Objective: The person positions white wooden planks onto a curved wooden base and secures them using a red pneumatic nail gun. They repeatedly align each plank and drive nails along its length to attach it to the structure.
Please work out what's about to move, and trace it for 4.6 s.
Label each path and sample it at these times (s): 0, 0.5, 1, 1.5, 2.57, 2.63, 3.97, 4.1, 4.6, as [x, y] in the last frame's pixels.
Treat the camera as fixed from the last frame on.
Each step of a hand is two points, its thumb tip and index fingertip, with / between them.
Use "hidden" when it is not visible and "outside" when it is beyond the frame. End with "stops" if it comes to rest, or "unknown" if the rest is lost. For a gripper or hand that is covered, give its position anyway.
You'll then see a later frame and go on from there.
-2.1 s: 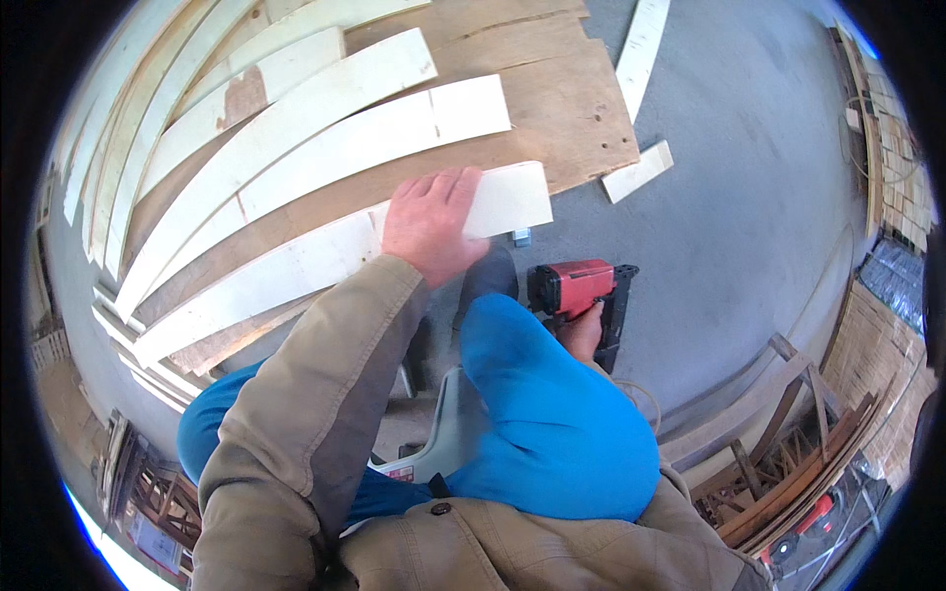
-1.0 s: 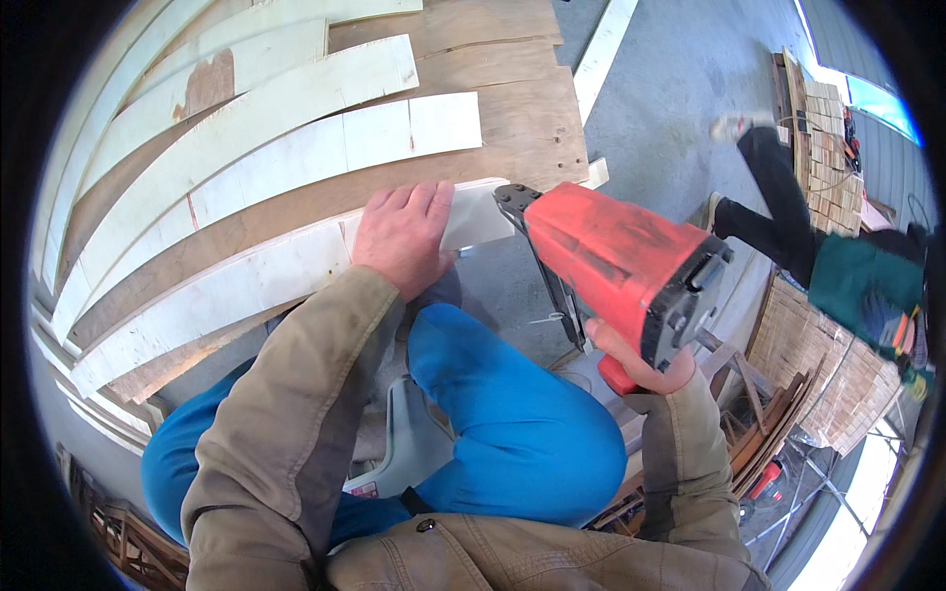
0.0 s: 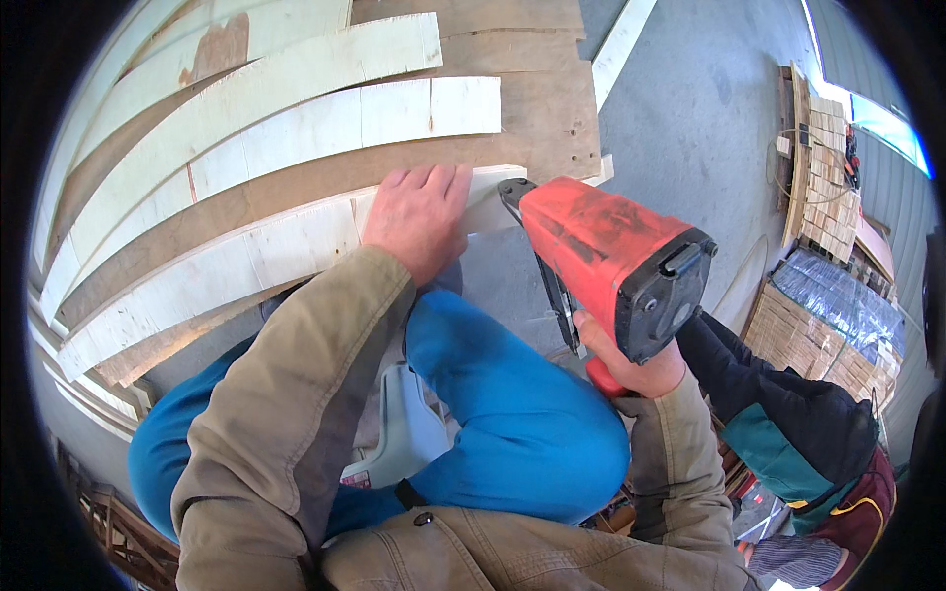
red pneumatic nail gun: [609, 262] [610, 266] [615, 255] [634, 262] [641, 259] [640, 256] [631, 243] [630, 244] [612, 234]
stack of white wooden planks: [273, 253] [271, 251] [230, 265] [240, 266] [226, 269] [227, 269] [206, 277] stops
left hand: [450, 239]/[465, 171] [454, 235]/[466, 167] [424, 260]/[450, 175] [227, 300]/[203, 233] [215, 301]/[196, 244] [216, 300]/[196, 243] [185, 315]/[171, 278] stops
right hand: [579, 329]/[579, 296] [583, 340]/[579, 312] [596, 321]/[590, 305] [613, 327]/[607, 294] [615, 324]/[614, 314] [614, 321]/[614, 317] [616, 314]/[616, 321] [616, 311]/[616, 322] [601, 306]/[597, 291]

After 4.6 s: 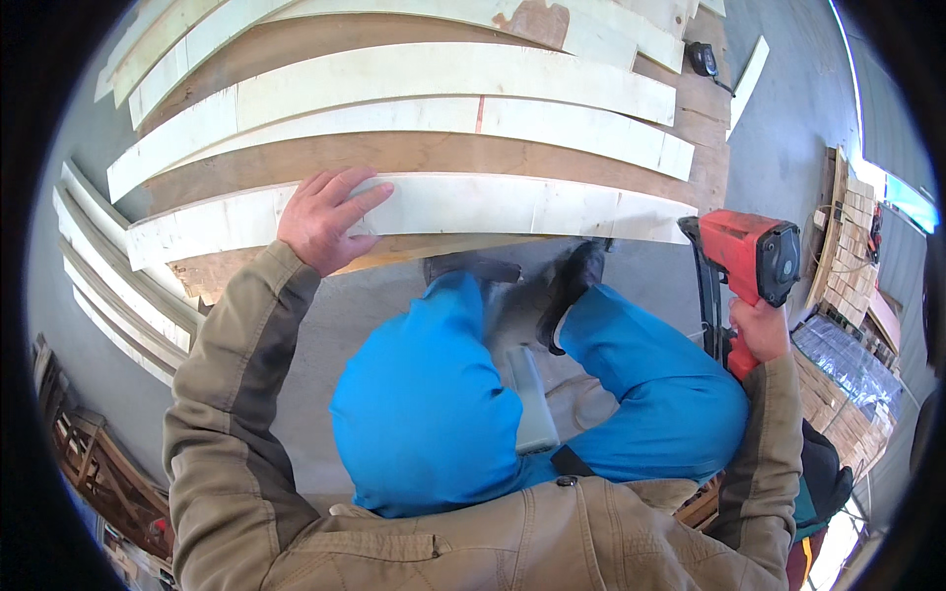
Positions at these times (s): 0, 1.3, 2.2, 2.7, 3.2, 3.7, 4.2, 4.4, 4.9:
red pneumatic nail gun: [743, 259] [520, 235] [540, 215] [541, 210] [561, 243] [582, 242] [776, 271] [751, 277] [730, 280]
stack of white wooden planks: [421, 204] [408, 195] [406, 193] [410, 190] [407, 190] [415, 191] [441, 190] [435, 188] [445, 188]
left hand: [362, 233]/[388, 188] [377, 221]/[395, 179] [380, 221]/[401, 178] [382, 216]/[404, 173] [384, 214]/[404, 174] [381, 214]/[401, 173] [360, 220]/[383, 176] [354, 221]/[376, 176] [342, 221]/[366, 176]
right hand: [733, 300]/[729, 292] [526, 306]/[518, 271] [540, 291]/[536, 266] [537, 287]/[534, 261] [553, 314]/[550, 286] [578, 312]/[572, 284] [753, 323]/[751, 305] [732, 322]/[731, 309] [712, 320]/[712, 313]

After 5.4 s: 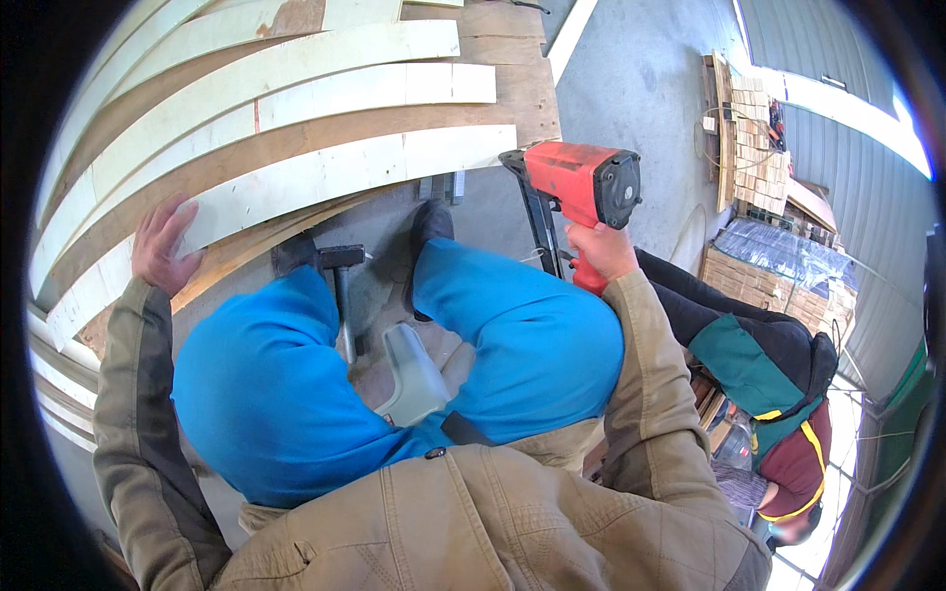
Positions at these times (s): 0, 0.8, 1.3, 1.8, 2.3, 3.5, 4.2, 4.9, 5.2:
red pneumatic nail gun: [579, 183] [485, 169] [477, 153] [489, 171] [495, 182] [583, 227] [578, 232] [574, 227] [580, 218]
stack of white wooden planks: [266, 192] [250, 200] [249, 200] [251, 198] [253, 198] [259, 194] [361, 168] [392, 152] [369, 159]
left hand: [187, 252]/[192, 205] [195, 251]/[197, 204] [197, 248]/[200, 204] [197, 249]/[201, 203] [197, 251]/[200, 201] [171, 265]/[155, 195] [237, 239]/[228, 192] [220, 264]/[196, 191] [248, 248]/[232, 181]
right hand: [573, 233]/[569, 230] [491, 225]/[495, 180] [481, 206]/[477, 180] [496, 226]/[496, 191] [502, 237]/[506, 193] [586, 265]/[584, 249] [579, 271]/[576, 255] [580, 264]/[580, 248] [579, 262]/[584, 233]

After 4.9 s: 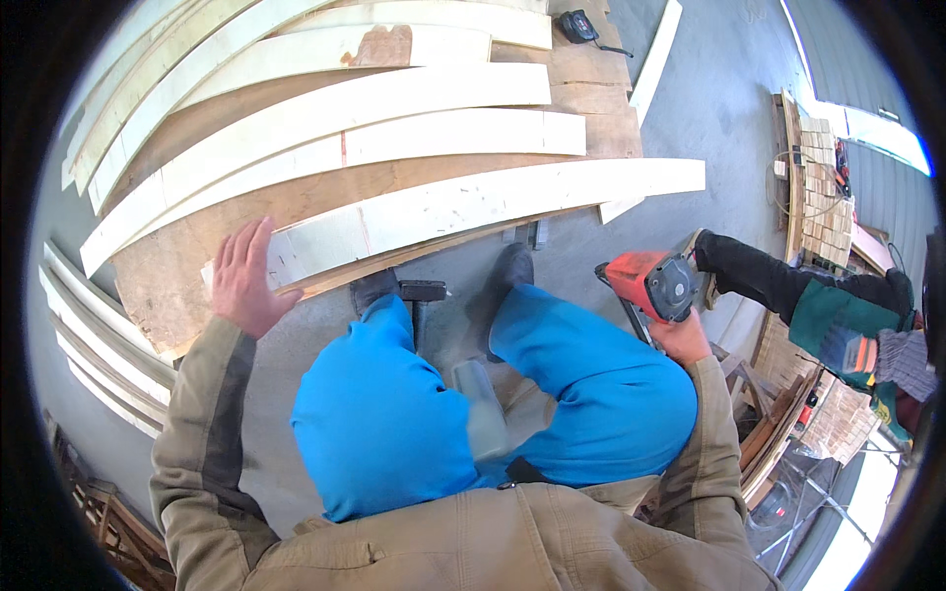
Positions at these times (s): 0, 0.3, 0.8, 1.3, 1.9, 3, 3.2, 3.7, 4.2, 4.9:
red pneumatic nail gun: [650, 284] [657, 278] [494, 284] [486, 287] [496, 279] [429, 280] [456, 269] [486, 256] [495, 247] [510, 263]
stack of white wooden planks: [480, 198] [458, 204] [439, 210] [426, 209] [426, 209] [458, 206] [434, 203] [421, 211] stops
left hand: [298, 287]/[278, 215] [328, 275]/[317, 210] [336, 267]/[326, 212] [328, 260]/[324, 218] [344, 263]/[325, 217] [337, 267]/[327, 217] [341, 267]/[327, 218] [344, 259]/[329, 220] stops
right hand: [652, 321]/[653, 305] [652, 323]/[660, 293] [514, 326]/[500, 256] [499, 324]/[483, 253] [506, 322]/[488, 261] [448, 329]/[444, 245] [465, 323]/[452, 251] [490, 315]/[478, 276] [503, 301]/[486, 272] [522, 324]/[503, 285]

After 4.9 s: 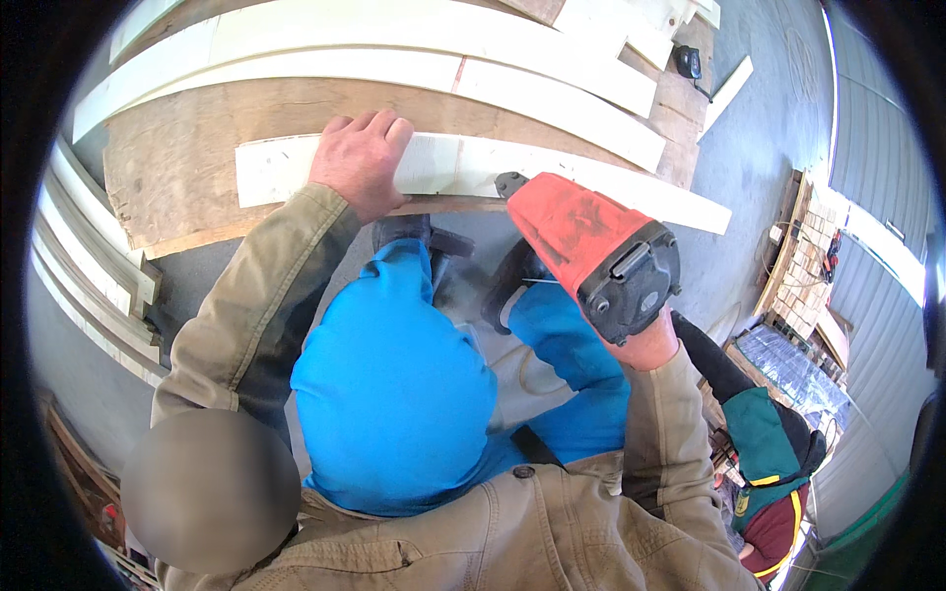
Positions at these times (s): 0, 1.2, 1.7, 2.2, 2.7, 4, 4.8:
red pneumatic nail gun: [591, 251] [612, 275] [597, 271] [588, 263] [598, 273] [590, 294] [589, 311]
stack of white wooden planks: [500, 165] [513, 171] [508, 169] [502, 169] [502, 170] [524, 175] [520, 196]
left hand: [397, 184]/[403, 136] [327, 214]/[329, 121] [260, 202]/[259, 143] [260, 191]/[258, 152] [261, 207]/[258, 140] [266, 210]/[270, 143] [268, 231]/[277, 170]
right hand: [582, 310]/[582, 271] [597, 326]/[598, 281] [588, 322]/[584, 279] [579, 316]/[572, 270] [590, 330]/[592, 289] [589, 338]/[601, 271] [594, 351]/[605, 287]

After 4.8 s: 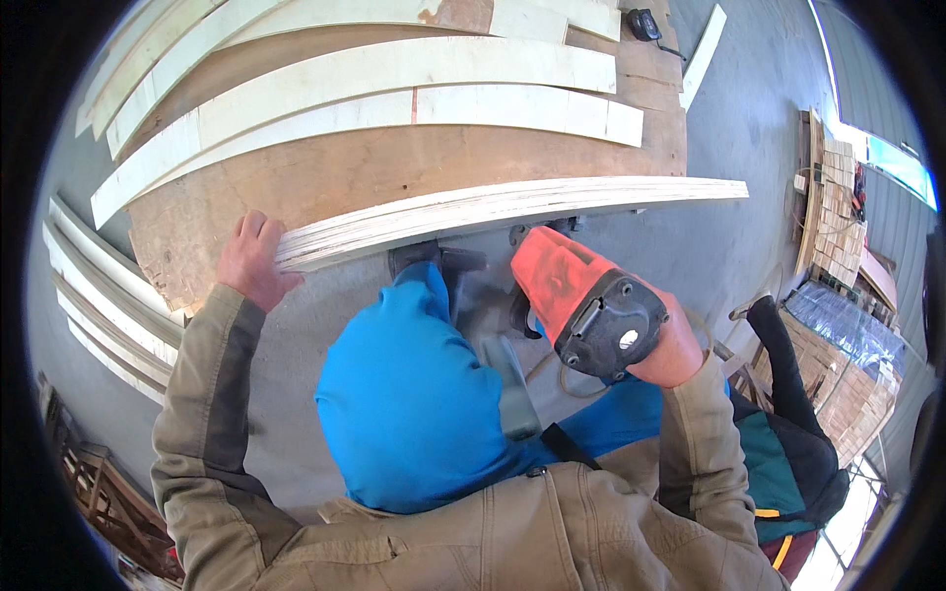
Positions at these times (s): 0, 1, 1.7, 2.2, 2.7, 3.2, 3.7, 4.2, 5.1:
red pneumatic nail gun: [584, 300] [601, 289] [600, 289] [614, 282] [557, 203] [525, 206] [542, 202] [551, 202] [571, 224]
stack of white wooden planks: [510, 202] [512, 191] [520, 163] [516, 183] [497, 183] [529, 176] [494, 180] stops
left hand: [288, 278]/[284, 226] [271, 230]/[275, 200] [278, 233]/[276, 190] [291, 251]/[281, 197] [295, 250]/[292, 189] [295, 249]/[291, 190] [273, 256]/[267, 199] [277, 252]/[275, 197] [279, 251]/[276, 194]
right hand: [597, 339]/[596, 273] [611, 324]/[619, 256] [604, 320]/[620, 254] [620, 331]/[623, 288] [566, 271]/[561, 253] [544, 271]/[538, 248] [550, 271]/[543, 238] [553, 267]/[547, 241] [568, 289]/[582, 245]

